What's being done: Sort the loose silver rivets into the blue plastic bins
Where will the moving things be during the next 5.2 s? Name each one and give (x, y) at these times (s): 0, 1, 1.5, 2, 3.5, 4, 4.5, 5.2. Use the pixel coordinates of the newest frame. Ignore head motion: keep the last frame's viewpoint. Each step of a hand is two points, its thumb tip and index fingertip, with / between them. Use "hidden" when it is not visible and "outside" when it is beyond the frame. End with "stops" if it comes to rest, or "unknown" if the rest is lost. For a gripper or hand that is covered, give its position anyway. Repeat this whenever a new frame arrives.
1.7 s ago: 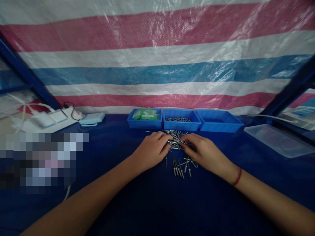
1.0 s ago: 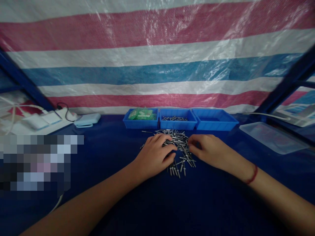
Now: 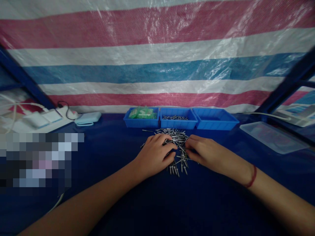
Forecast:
left hand: (174, 153)/(177, 150) (175, 142)/(176, 141) (176, 143)/(176, 142) (175, 143)/(177, 140) (174, 141)/(178, 136) (180, 151)/(183, 150) (178, 153)/(181, 151) (178, 153)/(178, 153)
right hand: (187, 150)/(189, 154) (178, 144)/(175, 146) (176, 143)/(173, 148) (178, 143)/(176, 142) (192, 117)/(194, 117) (193, 130)/(191, 132) (187, 151)/(184, 152) (189, 149)/(185, 151)

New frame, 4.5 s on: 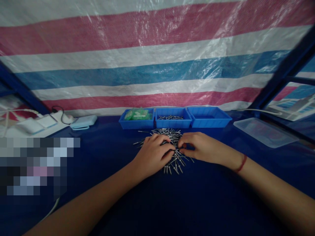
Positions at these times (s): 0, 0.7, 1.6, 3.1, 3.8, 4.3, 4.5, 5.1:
left hand: (173, 152)/(176, 151) (172, 153)/(173, 152) (169, 142)/(171, 140) (168, 141)/(174, 143) (164, 138)/(169, 132) (164, 142)/(171, 139) (166, 144)/(172, 139) (173, 145)/(172, 145)
right hand: (181, 150)/(179, 151) (183, 148)/(180, 151) (170, 140)/(171, 147) (174, 144)/(172, 142) (183, 132)/(179, 133) (182, 147)/(179, 149) (181, 146)/(180, 148) (173, 146)/(172, 149)

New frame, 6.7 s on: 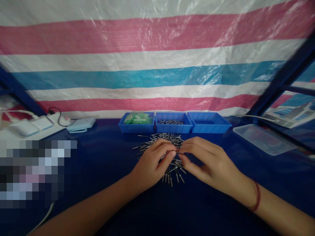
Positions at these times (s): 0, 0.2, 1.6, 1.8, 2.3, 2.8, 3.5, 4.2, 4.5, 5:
silver rivet: (179, 152) (179, 118) hidden hidden hidden hidden hidden hidden hidden hidden
silver rivet: hidden hidden hidden (179, 148) (175, 151) (175, 151) (177, 149) (180, 141) hidden hidden
left hand: (173, 152)/(178, 149) (164, 143)/(167, 134) (167, 153)/(174, 146) (169, 154)/(175, 146) (174, 153)/(174, 151) (175, 154)/(174, 152) (172, 151)/(175, 149) (170, 149)/(176, 144) (165, 145)/(171, 139) (164, 146)/(169, 145)
right hand: (184, 157)/(179, 156) (180, 122)/(178, 121) (181, 155)/(178, 157) (181, 150)/(180, 154) (174, 153)/(174, 154) (174, 153)/(173, 156) (178, 154)/(177, 149) (184, 144)/(177, 142) (184, 121)/(181, 116) (184, 149)/(181, 149)

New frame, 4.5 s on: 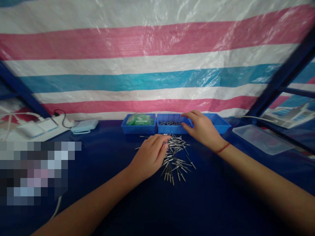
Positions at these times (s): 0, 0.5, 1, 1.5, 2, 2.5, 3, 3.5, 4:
silver rivet: hidden hidden hidden (186, 146) (177, 149) (177, 149) (176, 149) (178, 150) (179, 150)
left hand: (167, 145)/(173, 139) (165, 146)/(171, 145) (167, 150)/(173, 149) (170, 151)/(173, 148) (175, 152)/(176, 151) (174, 152)/(178, 150) (174, 151)/(177, 148) (173, 149)/(177, 150) (171, 148)/(176, 145)
right hand: (184, 122)/(181, 117) (185, 149)/(182, 149) (184, 150)/(183, 151) (188, 146)/(188, 149) (178, 150)/(179, 156) (177, 149)/(181, 160) (177, 152)/(177, 154) (179, 156)/(176, 151) (183, 154)/(180, 153)

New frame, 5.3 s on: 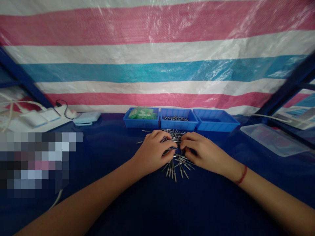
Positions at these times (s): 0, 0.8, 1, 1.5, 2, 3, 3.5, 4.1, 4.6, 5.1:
left hand: (173, 150)/(177, 148) (177, 156)/(179, 156) (177, 155)/(180, 153) (179, 146)/(179, 140) (175, 143)/(179, 142) (174, 143)/(177, 140) (175, 142)/(180, 143) (160, 130)/(164, 126) (167, 148)/(171, 148) (165, 149)/(168, 148)
right hand: (186, 149)/(181, 152) (184, 148)/(181, 151) (183, 145)/(180, 150) (179, 145)/(177, 146) (179, 142)/(179, 151) (181, 145)/(181, 141) (182, 147)/(180, 141) (188, 125)/(186, 118) (179, 150)/(172, 150) (178, 150)/(173, 149)

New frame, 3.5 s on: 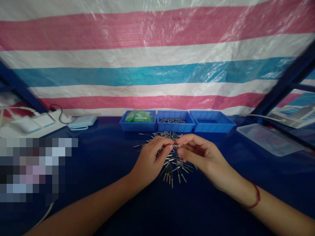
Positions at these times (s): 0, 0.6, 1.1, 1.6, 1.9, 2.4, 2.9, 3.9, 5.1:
left hand: (171, 146)/(176, 147) (156, 134)/(160, 129) (164, 151)/(168, 151) (161, 152)/(165, 152) (160, 152)/(165, 152) (156, 152)/(163, 150) (155, 151)/(163, 150) (157, 149)/(157, 152) (173, 143)/(174, 144)
right hand: (178, 151)/(176, 145) (184, 128)/(182, 121) (176, 153)/(169, 153) (175, 153)/(170, 153) (171, 159)/(166, 157) (171, 159)/(164, 157) (171, 157)/(168, 155) (169, 163)/(166, 160) (173, 150)/(169, 151)

